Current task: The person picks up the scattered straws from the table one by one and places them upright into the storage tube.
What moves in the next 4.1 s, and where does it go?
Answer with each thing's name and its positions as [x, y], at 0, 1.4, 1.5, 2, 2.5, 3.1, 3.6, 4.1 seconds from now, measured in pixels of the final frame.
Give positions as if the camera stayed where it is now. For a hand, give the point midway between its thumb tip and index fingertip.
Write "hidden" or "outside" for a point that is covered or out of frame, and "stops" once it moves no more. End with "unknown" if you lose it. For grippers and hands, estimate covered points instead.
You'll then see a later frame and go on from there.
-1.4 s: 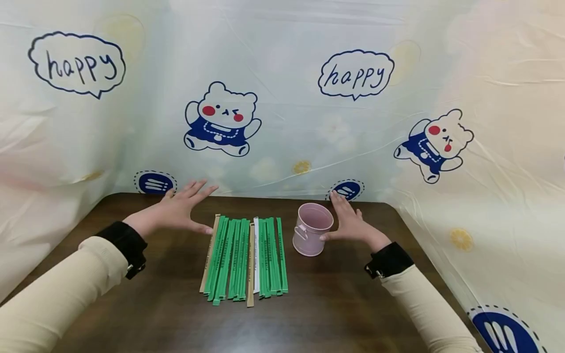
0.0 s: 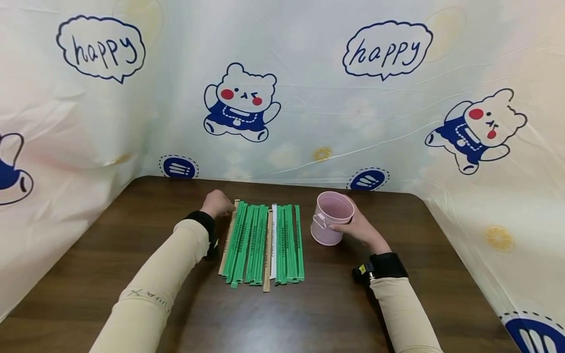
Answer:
brown paper-wrapped straw: [229, 236] [228, 237] [227, 236] [246, 197] [313, 140] [348, 173] [351, 193] [351, 197]
left hand: [223, 212] [225, 214] [225, 213] [245, 169] [309, 114] [345, 151] [349, 173] [351, 179]

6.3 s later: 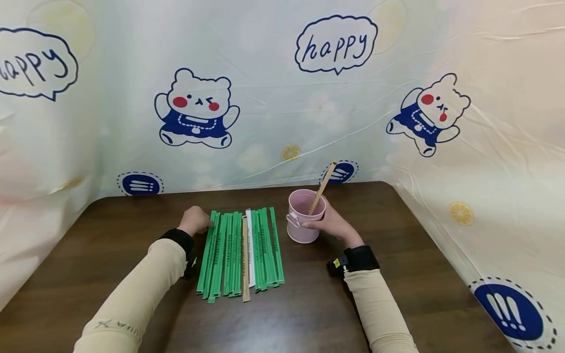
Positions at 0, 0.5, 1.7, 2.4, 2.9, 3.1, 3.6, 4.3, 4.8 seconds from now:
green paper-wrapped straw: [206, 252] [202, 249] [301, 148] [307, 187] stops
left hand: [202, 228] [202, 223] [294, 124] [303, 166] [303, 172] [303, 174] [302, 174] [287, 170] [209, 189]

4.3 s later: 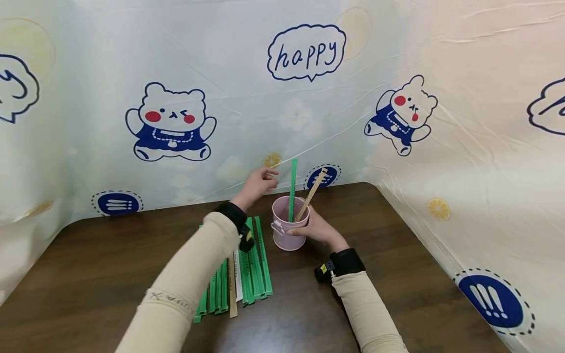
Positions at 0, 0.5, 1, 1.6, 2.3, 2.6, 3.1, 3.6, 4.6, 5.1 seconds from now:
green paper-wrapped straw: [195, 269] [195, 269] [195, 269] [190, 268] [216, 196] [256, 170] [273, 183] [282, 199] stops
left hand: [269, 177] [189, 202] [189, 235] [190, 237] [214, 158] [241, 132] [260, 154] [273, 173] [272, 179] [223, 190]

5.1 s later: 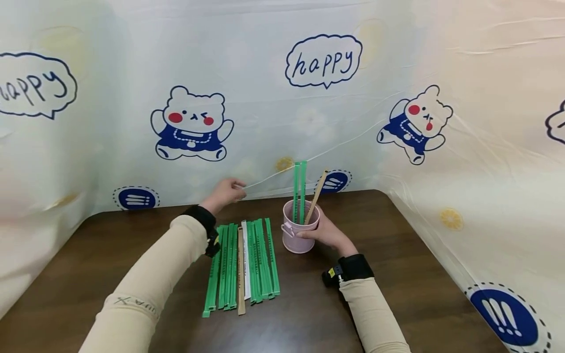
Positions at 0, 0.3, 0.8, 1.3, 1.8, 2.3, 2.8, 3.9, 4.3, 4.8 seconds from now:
green paper-wrapped straw: [213, 272] [213, 272] [213, 272] [208, 271] [210, 269] [202, 263] [227, 196] [300, 192] [297, 198] [299, 198]
left hand: [237, 191] [210, 223] [208, 235] [207, 235] [208, 233] [203, 227] [220, 157] [294, 161] [288, 172] [289, 173]

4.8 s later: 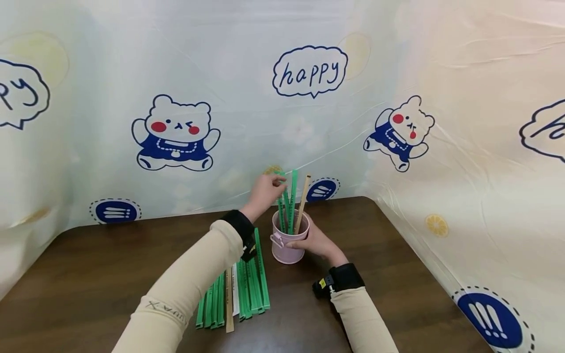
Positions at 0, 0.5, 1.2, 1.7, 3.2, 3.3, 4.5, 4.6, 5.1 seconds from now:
green paper-wrapped straw: [204, 289] [204, 289] [194, 278] [195, 266] [257, 160] [264, 162] [279, 203] [281, 206] [283, 207]
left hand: [278, 181] [204, 220] [196, 242] [195, 229] [242, 121] [249, 124] [263, 175] [266, 176] [257, 179]

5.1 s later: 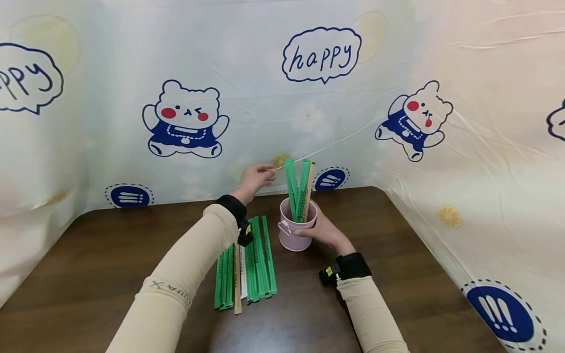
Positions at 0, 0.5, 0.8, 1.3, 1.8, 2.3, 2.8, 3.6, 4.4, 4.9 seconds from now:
green paper-wrapped straw: [219, 269] [219, 269] [219, 269] [219, 269] [218, 264] [213, 261] [227, 199] [296, 168] [296, 165] [298, 185]
left hand: [265, 168] [237, 174] [223, 199] [209, 231] [212, 231] [209, 225] [218, 157] [284, 134] [284, 131] [291, 153]

